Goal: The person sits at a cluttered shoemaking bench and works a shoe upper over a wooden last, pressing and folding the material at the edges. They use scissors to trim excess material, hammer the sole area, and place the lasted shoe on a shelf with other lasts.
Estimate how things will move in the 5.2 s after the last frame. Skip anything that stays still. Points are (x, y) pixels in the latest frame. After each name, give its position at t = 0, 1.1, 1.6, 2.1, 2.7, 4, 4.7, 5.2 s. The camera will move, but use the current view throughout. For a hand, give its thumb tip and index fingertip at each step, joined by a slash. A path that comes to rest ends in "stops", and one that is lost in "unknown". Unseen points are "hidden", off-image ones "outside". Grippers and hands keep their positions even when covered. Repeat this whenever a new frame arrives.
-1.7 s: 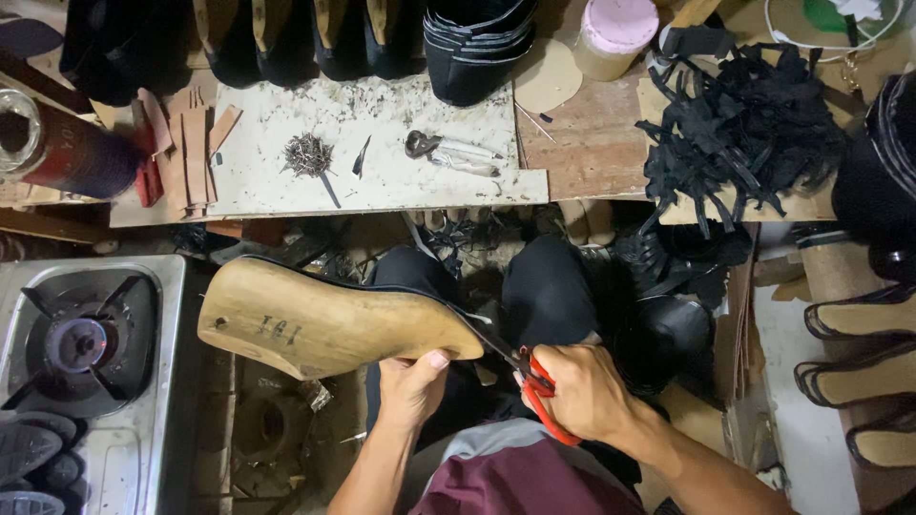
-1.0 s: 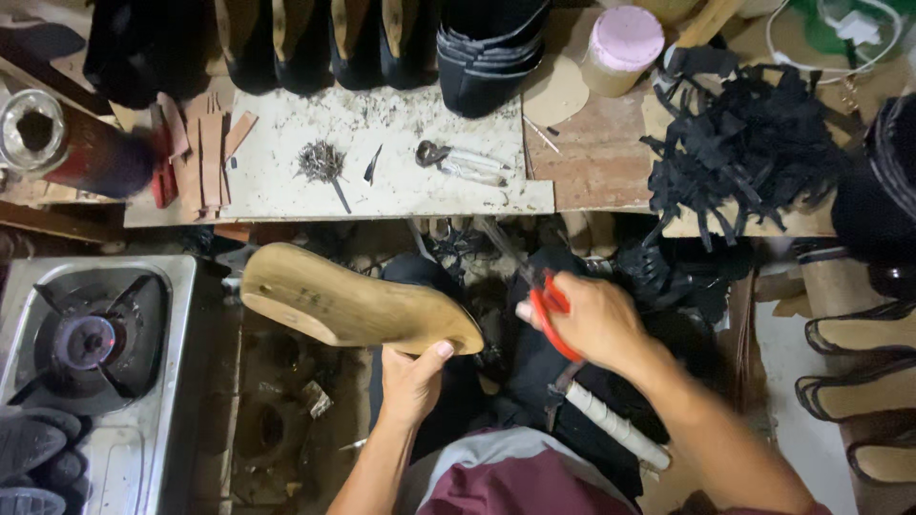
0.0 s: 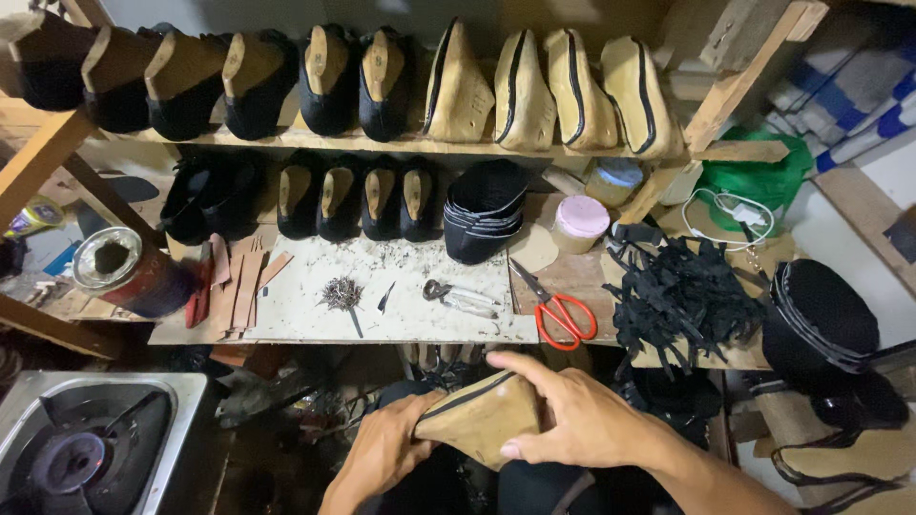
wooden shoe last with black-edged insole: (484, 418) outside hidden hidden hidden hidden hidden hidden
wooden shoe last: hidden hidden hidden (665, 13) (457, 435) (439, 454) (436, 454) (432, 452)
left hand: (427, 449)/(439, 395) (435, 424)/(432, 406) (436, 425)/(435, 410) (434, 430)/(431, 414) (444, 487)/(437, 412) (397, 468)/(414, 423) (387, 477)/(407, 433) (380, 483)/(403, 433)
right hand: (516, 453)/(489, 356) outside outside outside outside outside outside outside

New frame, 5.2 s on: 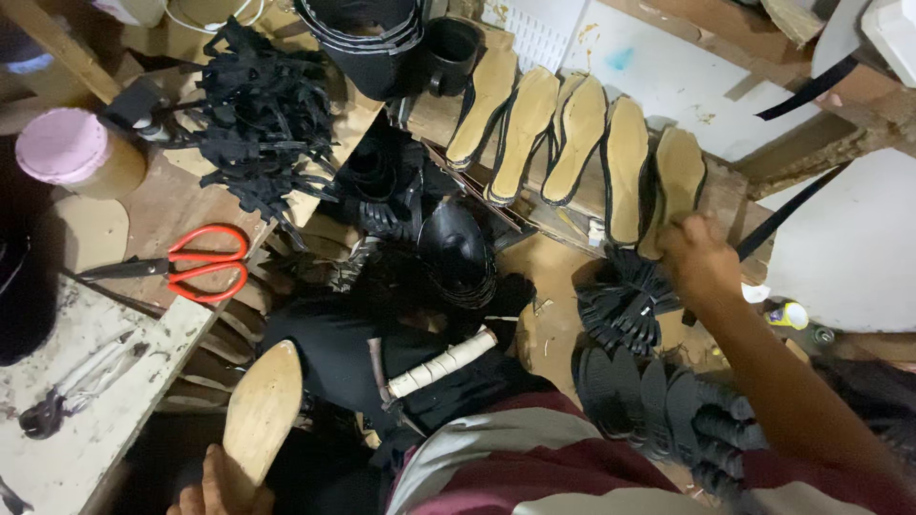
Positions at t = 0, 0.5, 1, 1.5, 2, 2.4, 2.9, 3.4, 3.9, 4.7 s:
wooden shoe last: (261, 415) (276, 403) (246, 374) (235, 378) (210, 389) (219, 379) (253, 373) (255, 383) (237, 361) (212, 382)
tan insole with black edging: (676, 189) (636, 186) (210, 336) (155, 390) (95, 430) (112, 411) (169, 414) (174, 418) (159, 402) (98, 459)
left hand: (254, 485)/(213, 447) (285, 479)/(230, 427) (257, 438)/(196, 413) (241, 436)/(187, 429) (221, 445)/(165, 436) (203, 425)/(178, 427) (226, 463)/(202, 456) (225, 471)/(203, 459) (199, 425)/(193, 417) (168, 423)/(168, 418)
right hand: (676, 257)/(663, 237) (592, 186)/(608, 173) (271, 375)/(245, 368) (243, 404)/(216, 401) (220, 422)/(193, 418) (222, 422)/(190, 425) (292, 302)/(268, 282) (291, 303)/(275, 287) (243, 285)/(230, 261) outside

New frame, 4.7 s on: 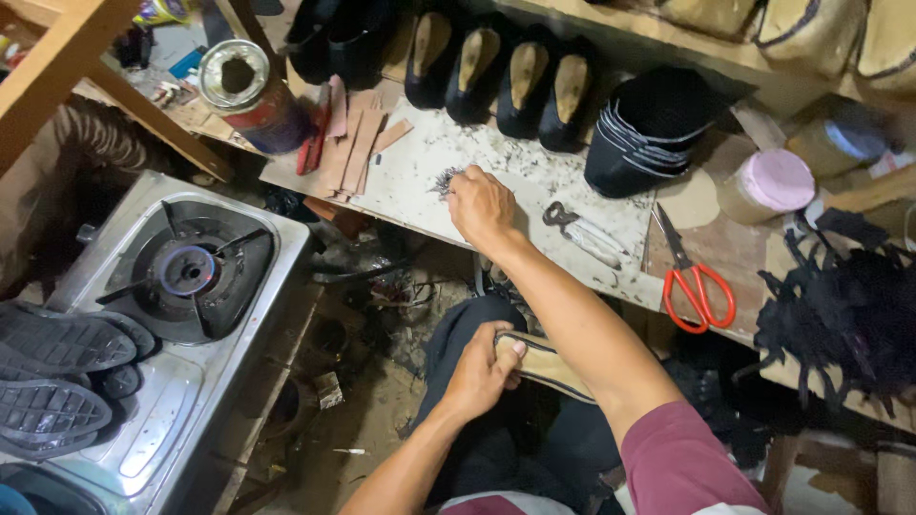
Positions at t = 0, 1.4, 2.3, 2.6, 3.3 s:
wooden shoe last: (555, 369) (558, 350) (598, 368) (597, 369) (580, 378)
tan insole with black edging: (555, 370) (557, 355) (605, 372) (603, 372) (583, 378)
hammer with white-wrapped handle: (625, 498) (625, 498) (625, 498) (625, 498) outside
left hand: (522, 345)/(513, 330) (519, 320)/(509, 308) (520, 344)/(514, 330) (512, 342)/(513, 326) (525, 345)/(515, 328)
right hand: (448, 192)/(454, 191) (537, 308)/(533, 294) (510, 340)/(512, 331) (505, 350)/(504, 341) outside/(633, 487)

